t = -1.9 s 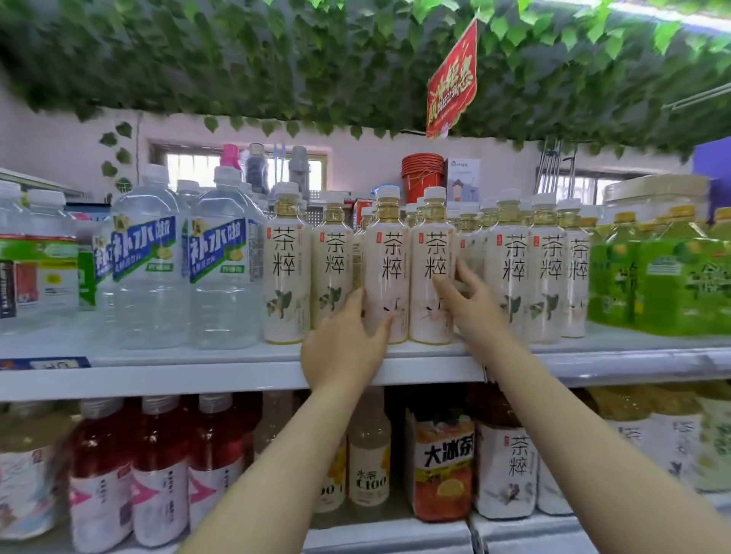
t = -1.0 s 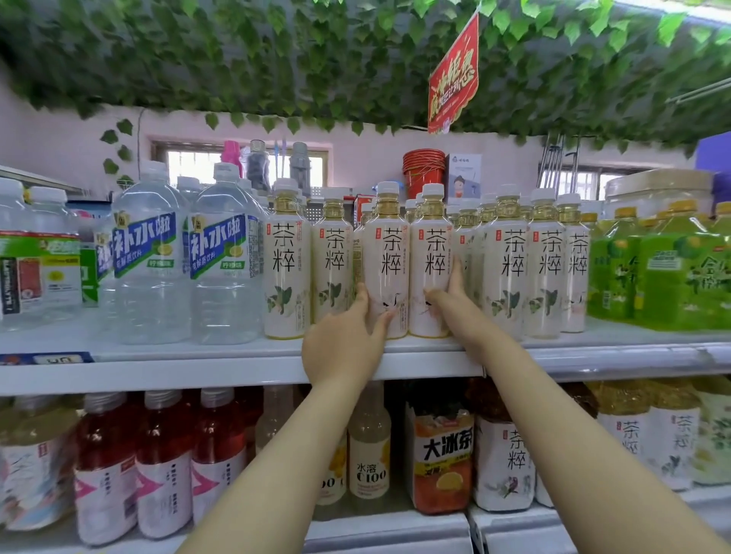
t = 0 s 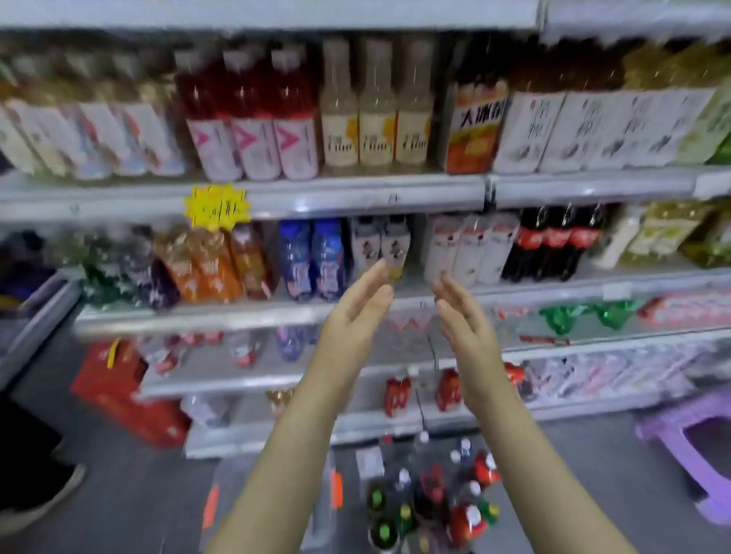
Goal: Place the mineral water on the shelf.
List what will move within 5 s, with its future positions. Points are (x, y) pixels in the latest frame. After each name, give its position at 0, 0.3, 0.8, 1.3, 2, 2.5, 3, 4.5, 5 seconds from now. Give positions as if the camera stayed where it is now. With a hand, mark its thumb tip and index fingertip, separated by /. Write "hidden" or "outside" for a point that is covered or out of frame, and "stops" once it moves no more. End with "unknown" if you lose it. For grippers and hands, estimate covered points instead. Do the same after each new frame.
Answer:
clear electrolyte water bottle with green, yellow and white label: hidden hidden (256, 506) (256, 506) (256, 506) (256, 506) (250, 507) (66, 284) outside
left hand: (391, 290)/(390, 260) (365, 444)/(360, 408) (215, 540)/(215, 503) outside/(111, 539) (187, 483)/(193, 479) (238, 503)/(235, 506) (254, 514)/(245, 514) (35, 297)/(17, 275) outside
right hand: (432, 301)/(438, 273) (433, 425)/(426, 398) (312, 488)/(302, 474) (219, 490)/(223, 484) (249, 451)/(247, 456) (264, 470)/(262, 479) (280, 478)/(273, 489) (48, 267)/(52, 245) outside

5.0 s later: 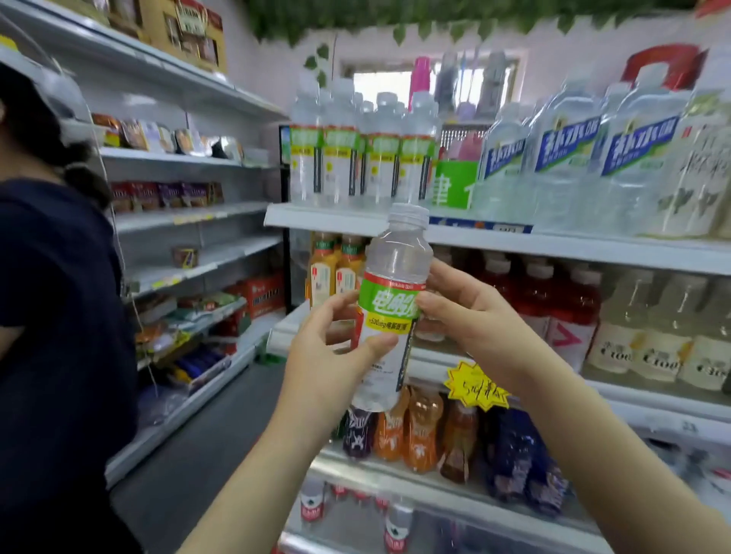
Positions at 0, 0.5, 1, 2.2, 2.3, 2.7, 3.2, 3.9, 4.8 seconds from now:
clear electrolyte water bottle with green, yellow and white label: (388, 308) (416, 170) (398, 79) (379, 154) (379, 152) stops
left hand: (394, 332)/(366, 288) (430, 212)/(394, 161) (364, 112)/(356, 72) (332, 181)/(335, 143) (333, 180)/(336, 143) (332, 181)/(334, 143) (332, 180)/(333, 143) (374, 308)/(390, 296) outside
right hand: (412, 297)/(403, 257) (440, 189)/(435, 119) (390, 89)/(410, 32) (358, 178)/(400, 143) (356, 178)/(400, 142) (352, 179)/(396, 140) (354, 181)/(396, 139) (418, 299)/(413, 287) outside

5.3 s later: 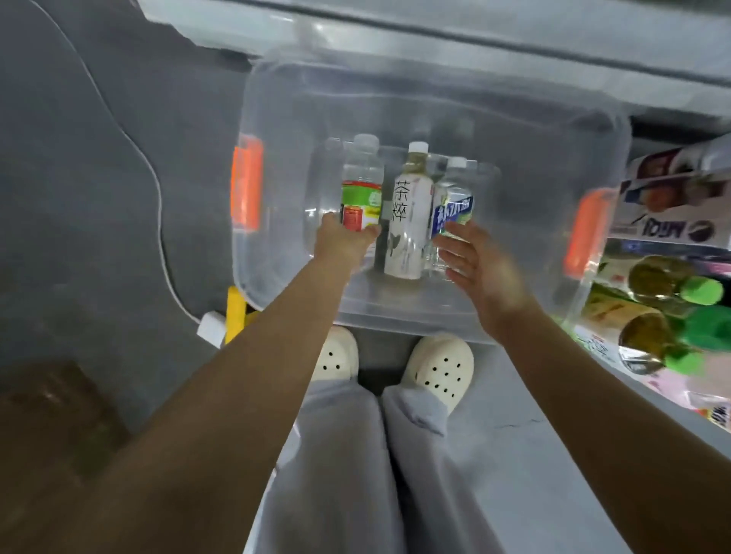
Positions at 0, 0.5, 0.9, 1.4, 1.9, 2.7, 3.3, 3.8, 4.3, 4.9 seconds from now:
left hand: (378, 228)/(348, 221) (396, 234)/(381, 231) unknown
right hand: (466, 224)/(442, 226) (485, 223)/(460, 216) unknown

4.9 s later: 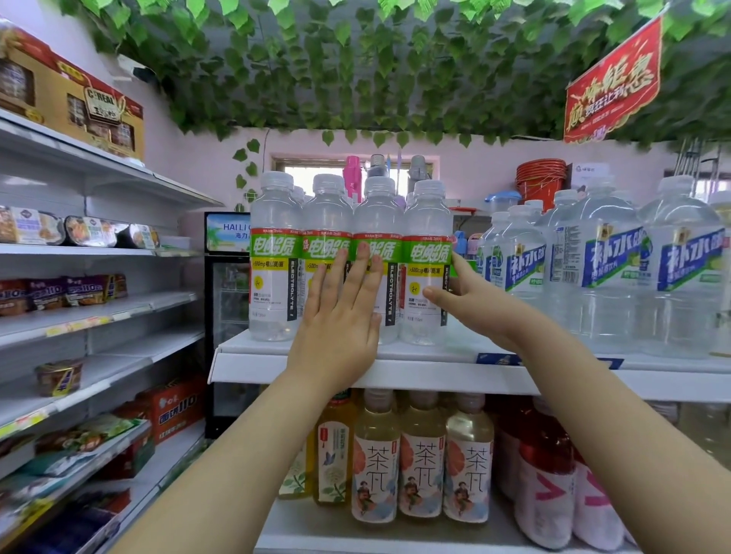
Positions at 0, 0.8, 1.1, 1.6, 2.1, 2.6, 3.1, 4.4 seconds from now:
left hand: (377, 309)/(372, 256) (438, 302)/(416, 244) (530, 492)/(507, 421) outside outside outside outside outside
right hand: (419, 288)/(430, 248) (532, 291)/(519, 272) (662, 487)/(599, 442) outside outside outside outside outside

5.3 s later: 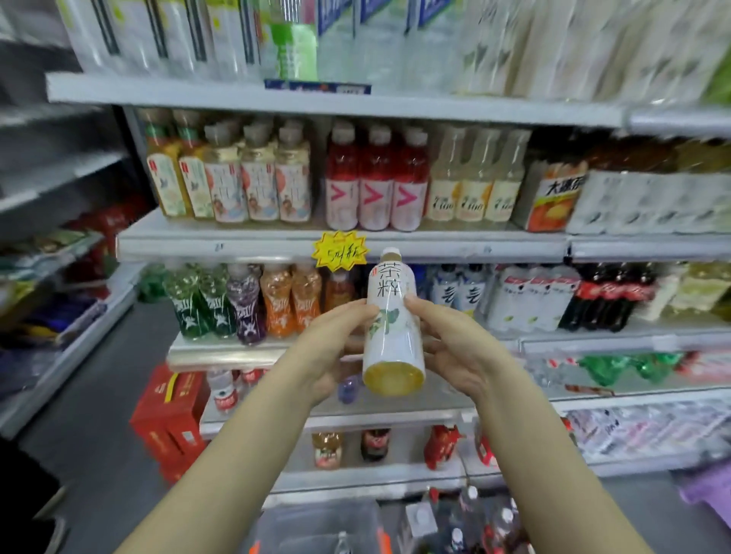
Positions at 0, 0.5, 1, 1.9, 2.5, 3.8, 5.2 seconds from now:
tea bottle with white leaf-print label: (392, 323) (476, 288) (460, 242) (697, 41) outside (521, 20) hidden
left hand: (380, 311)/(388, 305) (457, 272)/(454, 265) (454, 226)/(431, 192) (650, 83)/(645, 1) (509, 57)/(509, 22) (476, 88)/(474, 44) (401, 411)/(377, 395)
right hand: (401, 297)/(390, 311) (483, 253)/(466, 271) (471, 216)/(443, 227) (701, 33)/(656, 30) outside (504, 51)/(518, 26) (444, 398)/(439, 374)

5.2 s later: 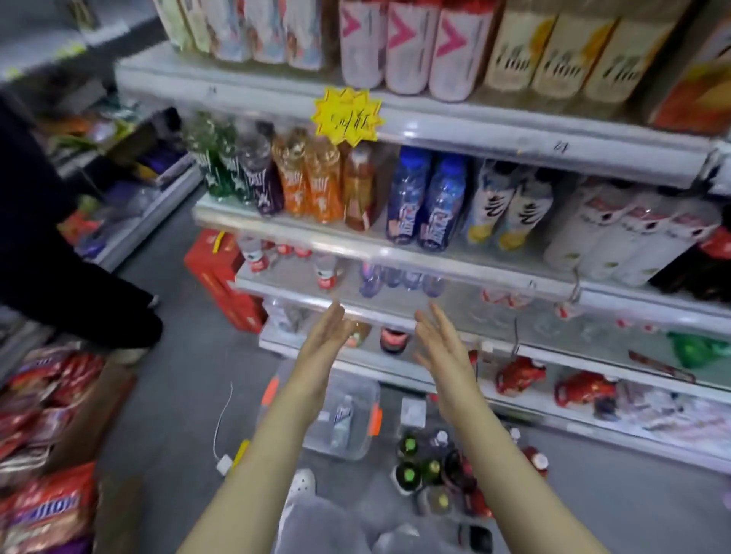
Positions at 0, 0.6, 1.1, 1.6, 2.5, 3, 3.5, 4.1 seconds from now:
clear water bottle with blue and green label: (342, 423) (342, 423) (342, 423) (340, 418) (293, 329) (265, 249) (410, 202) outside
left hand: (353, 323)/(343, 299) (246, 380)/(253, 377) (294, 414)/(297, 417) (335, 408)/(339, 419) (281, 330)/(277, 324) (253, 236)/(246, 234) (404, 175)/(389, 167) outside
right hand: (414, 324)/(427, 297) (324, 376)/(328, 374) (332, 409)/(334, 408) (350, 411)/(343, 415) (300, 333)/(303, 331) (275, 239)/(285, 244) (429, 195)/(447, 190) outside

